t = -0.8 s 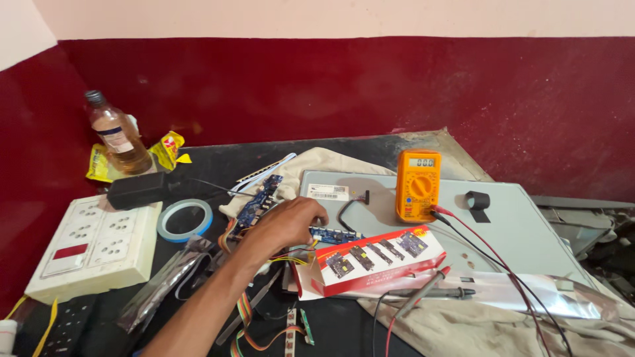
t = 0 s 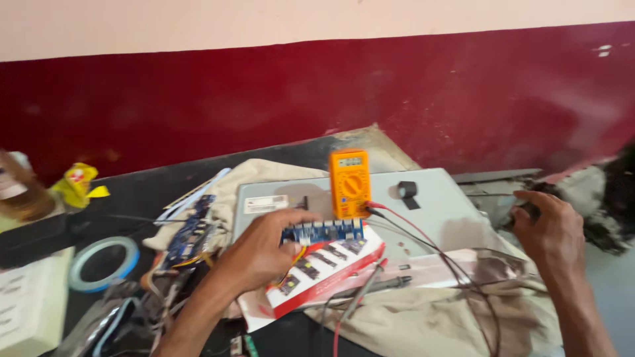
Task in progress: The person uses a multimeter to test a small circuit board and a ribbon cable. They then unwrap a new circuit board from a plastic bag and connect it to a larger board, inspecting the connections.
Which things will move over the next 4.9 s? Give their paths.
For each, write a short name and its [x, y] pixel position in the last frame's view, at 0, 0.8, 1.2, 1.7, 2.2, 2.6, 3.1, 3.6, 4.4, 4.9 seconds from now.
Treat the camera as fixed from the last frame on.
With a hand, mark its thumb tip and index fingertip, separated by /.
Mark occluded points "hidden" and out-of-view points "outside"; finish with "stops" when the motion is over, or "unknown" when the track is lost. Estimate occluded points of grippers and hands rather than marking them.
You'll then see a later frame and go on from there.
small blue circuit board: [322, 232] [337, 249] [337, 254] [336, 256] [340, 259] [339, 260] [336, 254] [329, 252] [329, 247] [328, 246]
thin white connector wire: [488, 194] [552, 277] [559, 256] [499, 237] [496, 229] [496, 228] [496, 228] [496, 229] [499, 249] [496, 251]
left hand: [295, 248]/[318, 219] [333, 262]/[328, 233] [331, 266]/[330, 237] [332, 267]/[332, 239] [335, 268]/[339, 244] [349, 278]/[337, 247] [342, 277]/[349, 248] [359, 283]/[348, 250] [360, 272]/[350, 259] [348, 272]/[350, 255]
right hand: [519, 211]/[524, 196] [554, 278]/[549, 286] [552, 193]/[534, 186] [379, 239]/[366, 232] [376, 251]/[367, 244] [376, 258]/[373, 257] [371, 257]/[368, 253] stops

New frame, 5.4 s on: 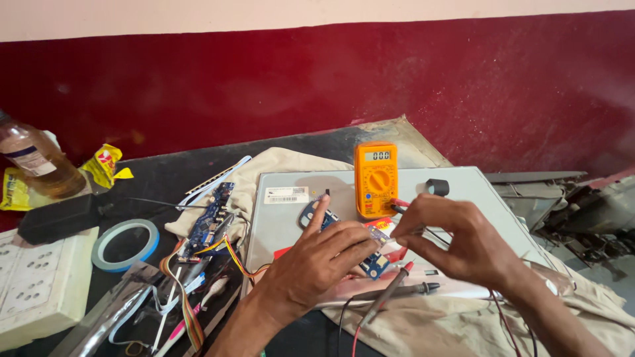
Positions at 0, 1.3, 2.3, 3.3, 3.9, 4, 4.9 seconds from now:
small blue circuit board: [347, 242] [359, 260] [359, 257] [354, 250] [360, 256] [360, 256] [335, 239]
thin white connector wire: [534, 263] [520, 265] [514, 272] [529, 269] [527, 280] [525, 280] [505, 259]
left hand: [372, 282]/[375, 246] [362, 286]/[381, 261] [355, 284]/[371, 261] [354, 291]/[367, 267] [354, 293]/[369, 271] [355, 293]/[370, 269] [345, 273]/[354, 245]
right hand: [401, 243]/[399, 234] [405, 265]/[397, 260] [393, 289]/[390, 275] [427, 283]/[417, 272] [400, 300]/[393, 287] [401, 301]/[392, 286] [398, 228]/[407, 202]

